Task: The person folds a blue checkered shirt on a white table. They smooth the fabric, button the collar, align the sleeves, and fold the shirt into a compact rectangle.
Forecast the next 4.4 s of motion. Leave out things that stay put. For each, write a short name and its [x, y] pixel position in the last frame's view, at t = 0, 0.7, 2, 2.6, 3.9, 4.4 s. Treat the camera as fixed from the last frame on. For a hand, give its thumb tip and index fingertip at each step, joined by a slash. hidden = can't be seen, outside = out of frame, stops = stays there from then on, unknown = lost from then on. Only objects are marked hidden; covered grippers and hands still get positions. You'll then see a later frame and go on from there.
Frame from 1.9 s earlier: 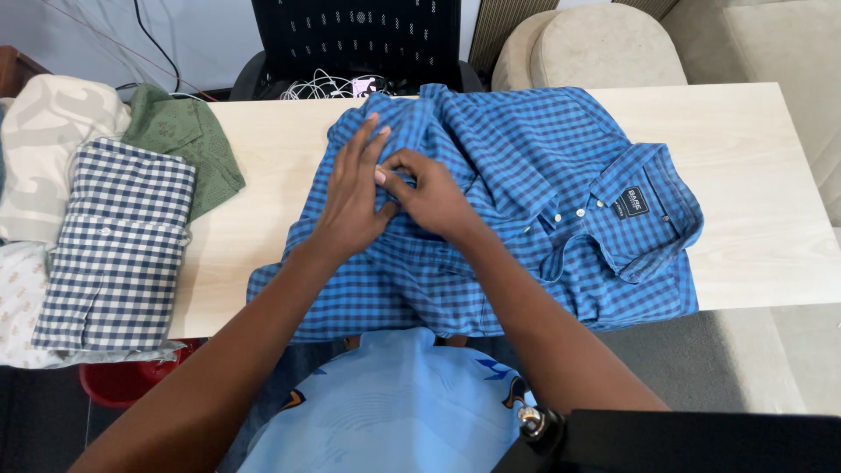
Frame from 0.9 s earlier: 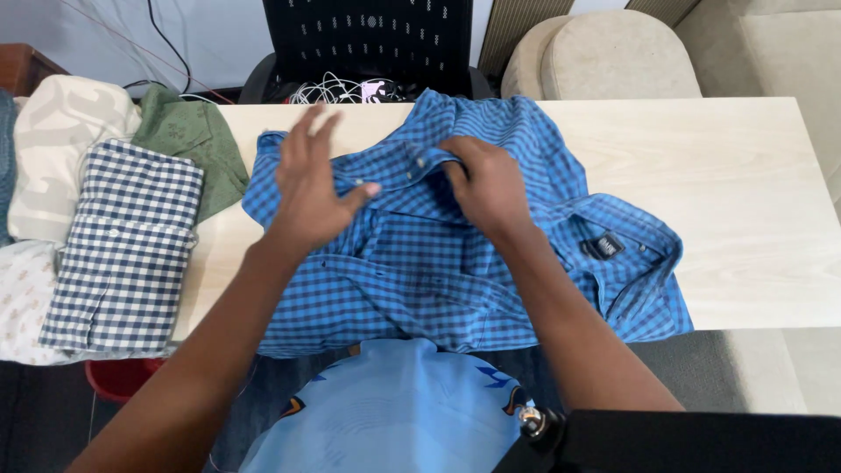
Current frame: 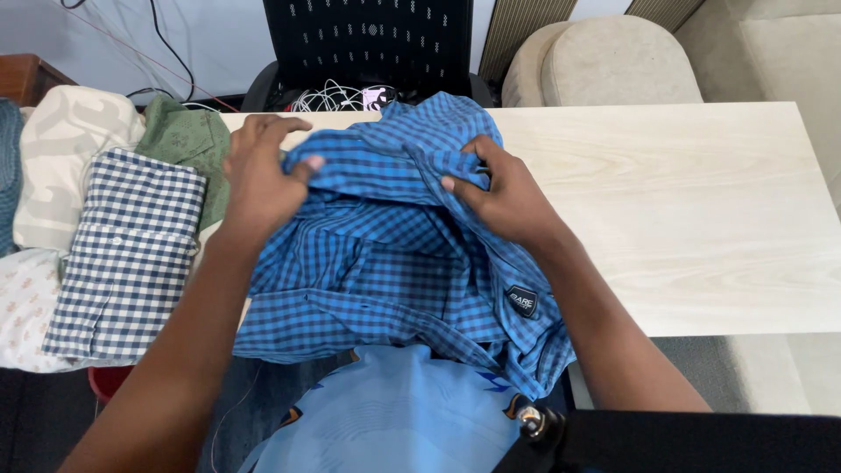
blue checkered shirt: [407, 243] [386, 230] [380, 257] [365, 270] [349, 274] [353, 249]
left hand: [328, 159]/[312, 124] [348, 85]/[340, 87] [362, 174]/[371, 164] [316, 180]/[325, 175] [384, 223]/[381, 190] [336, 140]/[323, 131]
right hand: [443, 184]/[462, 176] [441, 233]/[446, 230] [472, 239]/[481, 235] [452, 207]/[458, 215] [325, 216]/[370, 157] [395, 285]/[415, 252]

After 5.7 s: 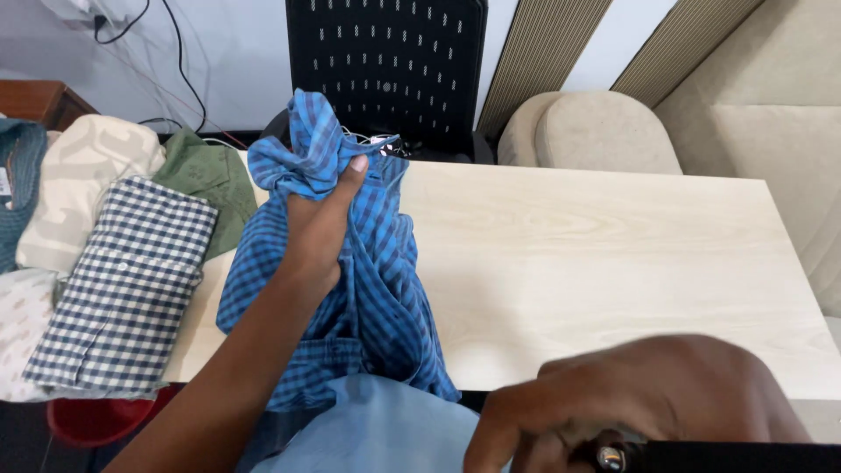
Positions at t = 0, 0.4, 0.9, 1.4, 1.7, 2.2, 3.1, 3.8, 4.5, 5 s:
blue checkered shirt: [355, 269] [362, 266] [403, 257] [466, 259] [440, 266] [407, 303] [395, 294] [463, 266] [410, 248] [412, 253]
left hand: [363, 158]/[350, 142] [388, 174]/[386, 158] [290, 169]/[275, 150] [221, 129]/[235, 131] [244, 127]/[250, 120] [456, 241]/[433, 165] [437, 231]/[411, 162] [399, 255]/[405, 191] [393, 161]/[384, 119] [414, 314]/[411, 302]

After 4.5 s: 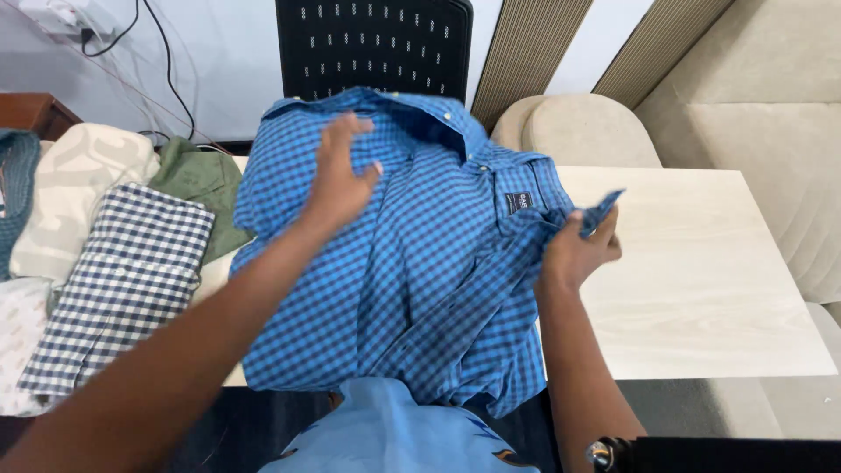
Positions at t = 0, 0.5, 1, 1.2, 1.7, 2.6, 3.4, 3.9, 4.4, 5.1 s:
blue checkered shirt: [401, 250] [403, 254] [390, 263] [397, 264] [409, 267] [395, 262] [395, 257] [381, 263] [401, 285] [399, 294]
left hand: [378, 165]/[365, 125] [409, 314]/[405, 302] [337, 224]/[339, 229] [334, 222]/[335, 225] [359, 254]/[336, 240] [310, 254]/[301, 244] [344, 212]/[354, 210] [344, 318]/[338, 302] [274, 304]/[280, 290] [377, 442]/[374, 391]
right hand: [570, 213]/[610, 212] [467, 270]/[505, 257] [473, 270]/[458, 279] [508, 297]/[494, 296] [563, 298]/[565, 302] [537, 304]/[536, 315] [429, 341]/[429, 299] [478, 319]/[525, 287] [559, 303]/[569, 303] [480, 312]/[475, 298]

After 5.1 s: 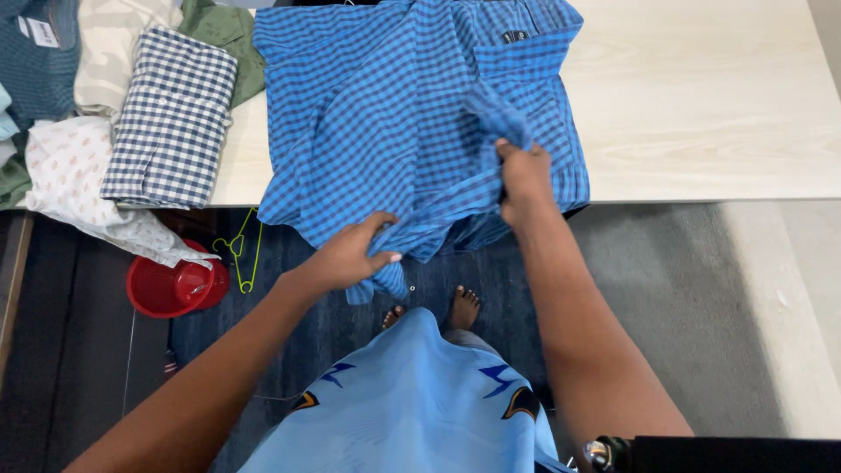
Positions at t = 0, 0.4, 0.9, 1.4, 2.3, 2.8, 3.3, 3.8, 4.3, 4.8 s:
blue checkered shirt: [414, 125] [442, 120] [431, 111] [432, 114] [411, 138] [460, 61] [415, 126] [392, 85] [409, 113] [380, 113]
left hand: [395, 260]/[393, 222] [261, 222]/[275, 219] [433, 154]/[452, 162] [314, 174]/[305, 150] [344, 219]/[340, 229] outside [265, 192]/[272, 200] [135, 93]/[157, 75] [391, 149]/[373, 128] [385, 162]/[371, 138]
right hand: [491, 143]/[487, 136] [663, 102]/[648, 90] [488, 157]/[491, 149] [631, 127]/[622, 121] [533, 188]/[557, 187] [609, 64]/[604, 67] [546, 178]/[536, 184] [634, 94]/[628, 90] [484, 148]/[492, 140] [419, 141]/[419, 152]

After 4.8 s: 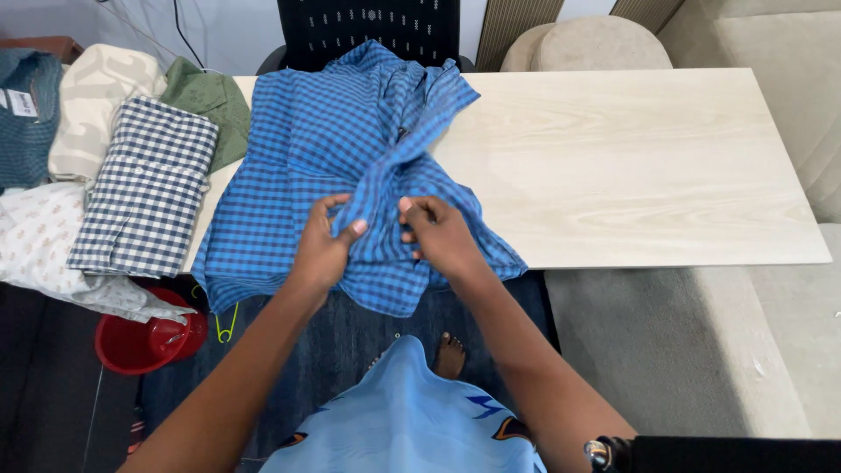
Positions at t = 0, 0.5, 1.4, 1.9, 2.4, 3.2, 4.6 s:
blue checkered shirt: [361, 177] [341, 180] [359, 221] [346, 207] [351, 203] [401, 141] [368, 110]
left hand: [365, 224]/[353, 199] [386, 257]/[390, 238] [351, 228]/[389, 172] [330, 210]/[320, 185] [373, 272]/[374, 276] [335, 106]/[330, 74] [303, 125]/[323, 115]
right hand: [398, 205]/[398, 213] [412, 180]/[420, 173] [394, 319]/[385, 296] [426, 223]/[446, 209] [392, 242]/[407, 237] [388, 64]/[404, 26] [316, 24]/[334, 6]

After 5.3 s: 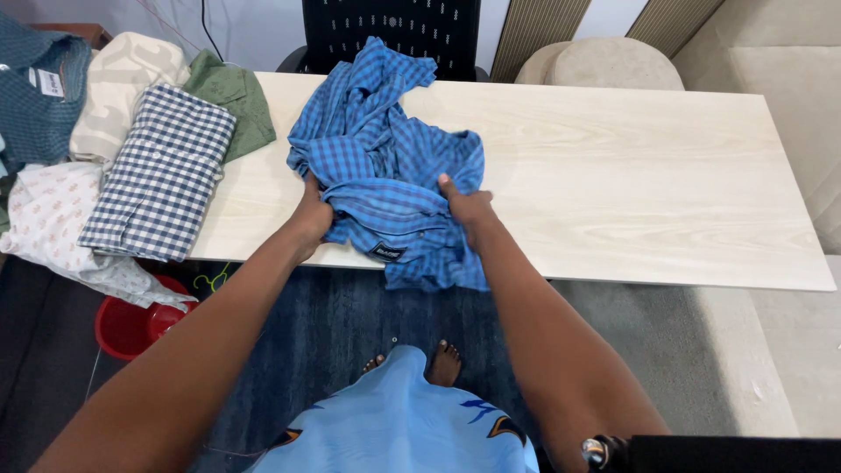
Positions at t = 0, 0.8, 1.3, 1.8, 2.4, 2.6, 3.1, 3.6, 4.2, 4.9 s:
blue checkered shirt: [388, 171] [402, 75] [413, 136] [427, 111] [420, 179] [419, 179] [417, 178] [419, 182] [414, 175] [414, 189]
left hand: [334, 188]/[339, 180] [287, 67]/[287, 28] [296, 213]/[322, 192] [311, 118]/[323, 114] [293, 258]/[297, 247] [308, 273]/[305, 261] [333, 219]/[305, 204] [274, 240]/[265, 219] [276, 218]/[275, 207] [308, 120]/[318, 140]
right hand: [441, 178]/[481, 200] outside [456, 208]/[486, 160] [527, 106]/[513, 91] [472, 270]/[465, 263] [465, 276]/[468, 265] [495, 207]/[526, 192] [547, 221]/[566, 227] [562, 218]/[574, 226] [508, 121]/[509, 139]

